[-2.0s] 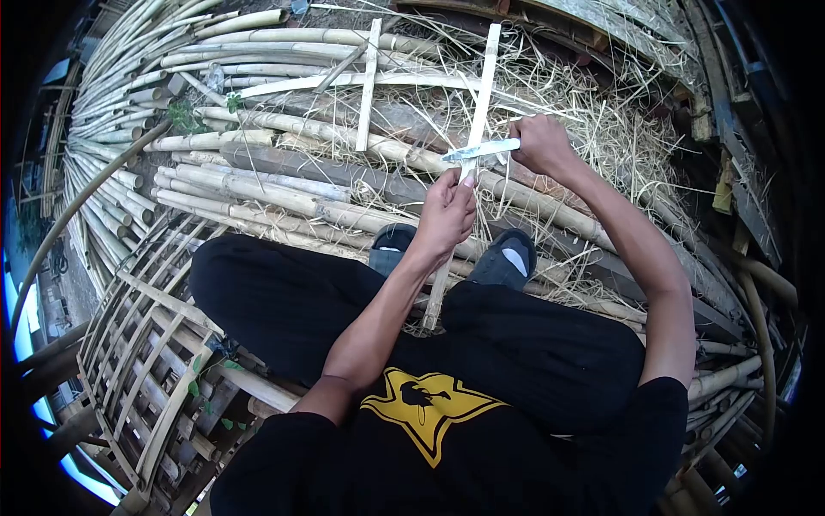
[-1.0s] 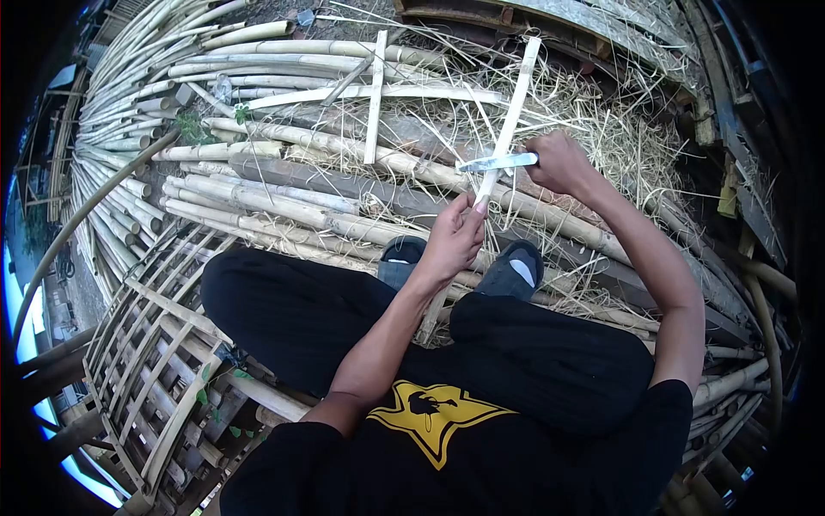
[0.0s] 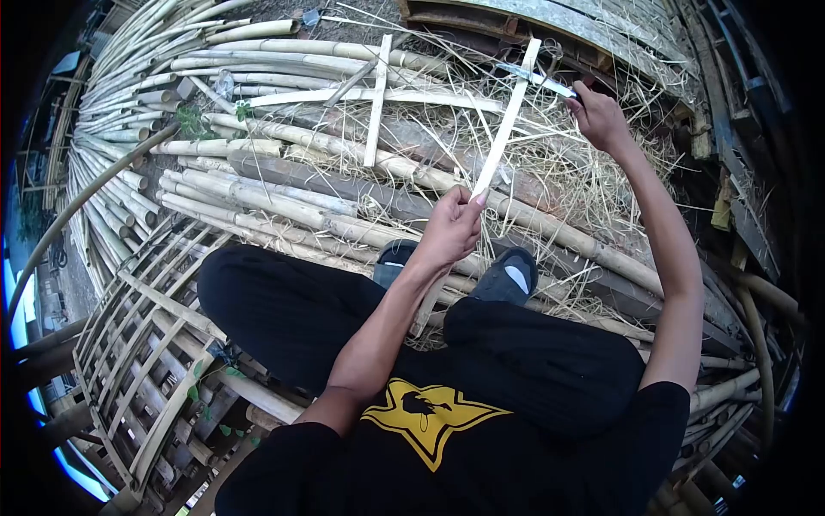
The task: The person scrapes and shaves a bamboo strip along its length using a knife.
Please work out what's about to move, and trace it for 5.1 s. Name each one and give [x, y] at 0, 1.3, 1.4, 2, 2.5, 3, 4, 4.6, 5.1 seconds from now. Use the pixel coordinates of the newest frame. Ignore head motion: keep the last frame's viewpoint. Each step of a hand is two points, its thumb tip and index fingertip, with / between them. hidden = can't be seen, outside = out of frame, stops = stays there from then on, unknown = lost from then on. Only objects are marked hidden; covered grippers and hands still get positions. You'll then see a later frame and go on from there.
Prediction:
long flat bamboo strip: [483, 184] [478, 216] [487, 218] [477, 202] [473, 206] [430, 186] [471, 125] [464, 120] [472, 123]
knife with black handle: [557, 88] [567, 102] [636, 97] [596, 79] [590, 98] [541, 140] [492, 147] [477, 177] [474, 203]
left hand: [484, 197]/[477, 206] [490, 213]/[482, 225] [481, 225]/[477, 232] [478, 211]/[466, 218] [475, 213]/[465, 215] [440, 178]/[425, 168] [485, 216]/[470, 177] [480, 212]/[471, 215] [465, 208]/[464, 208]
right hand: [564, 102]/[574, 97] [571, 108]/[589, 110] [629, 98]/[637, 110] [581, 86]/[576, 99] [565, 97]/[569, 94] [541, 160]/[548, 155] [475, 176]/[474, 185] [481, 192]/[500, 198] [490, 208]/[499, 208]

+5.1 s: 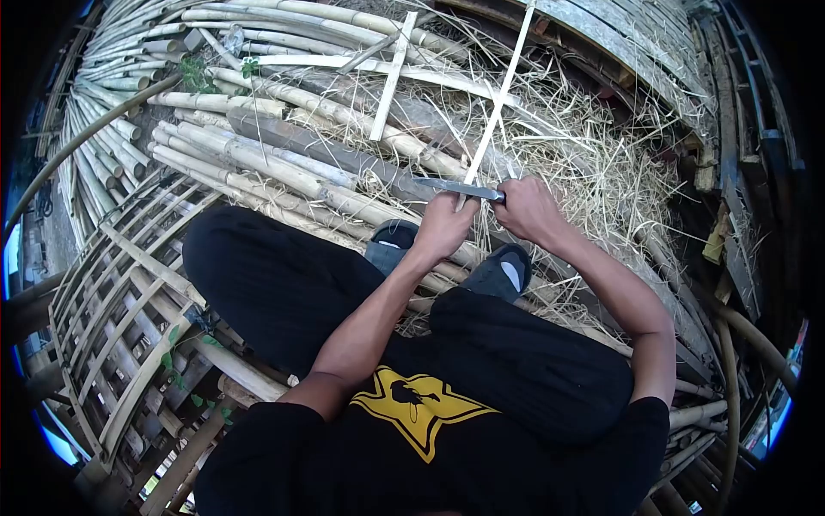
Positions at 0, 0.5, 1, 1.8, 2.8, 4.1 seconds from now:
long flat bamboo strip: [496, 114] [506, 142] [515, 135] [484, 120] [534, 123] [514, 124]
knife with black handle: [483, 193] [518, 163] [560, 138] [481, 195] [597, 85] [529, 152]
left hand: [475, 198]/[473, 198] [484, 215]/[468, 236] [489, 204]/[475, 223] [466, 193]/[458, 211] [490, 205]/[478, 215] [484, 198]/[477, 209]
right hand: [499, 202]/[508, 203] [536, 172]/[540, 172] [555, 150]/[570, 166] [494, 203]/[507, 203] [602, 98]/[604, 118] [536, 164]/[546, 178]

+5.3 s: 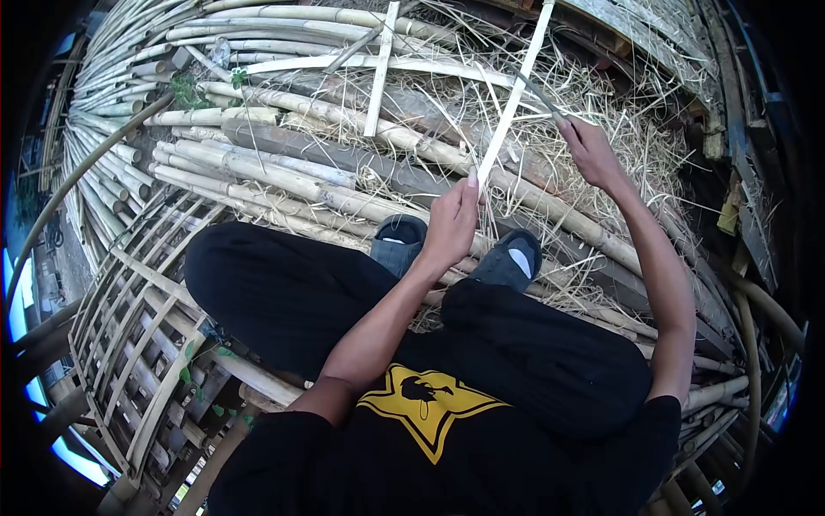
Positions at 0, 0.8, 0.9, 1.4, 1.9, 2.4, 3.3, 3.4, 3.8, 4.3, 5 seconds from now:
long flat bamboo strip: [511, 110] [478, 102] [482, 102] [508, 112] [498, 98] [466, 117] [488, 167] [490, 173] [504, 180] [496, 168] [504, 164]
knife with black handle: [550, 107] [486, 182] [489, 179] [573, 95] [550, 106] [520, 137] [533, 124] [562, 106] [599, 91] [538, 140] [575, 108]
left hand: [483, 185]/[478, 205] [454, 176]/[461, 199] [458, 177]/[462, 204] [468, 188]/[472, 211] [468, 174]/[476, 193] [456, 166]/[464, 193] unknown
right hand: [559, 119]/[568, 137] [496, 189]/[512, 186] [499, 187]/[516, 181] [581, 102]/[593, 106] [556, 120]/[566, 132] [522, 142]/[544, 169] [543, 133]/[560, 142] [571, 114]/[587, 130] [601, 97]/[618, 120] [549, 149]/[564, 153] [562, 111]/[563, 134]

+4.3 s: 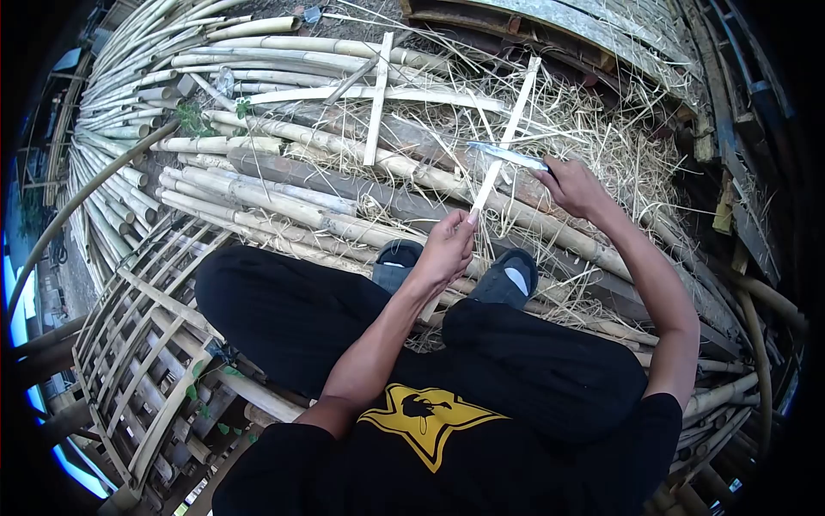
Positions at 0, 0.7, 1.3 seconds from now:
long flat bamboo strip: [486, 190] [494, 186] [505, 179]
knife with black handle: [526, 161] [558, 127] [550, 127]
left hand: [474, 217]/[475, 230] [492, 221]/[489, 216] [482, 217]/[484, 217]
right hand: [536, 168]/[552, 171] [545, 131]/[548, 153] [537, 131]/[531, 144]

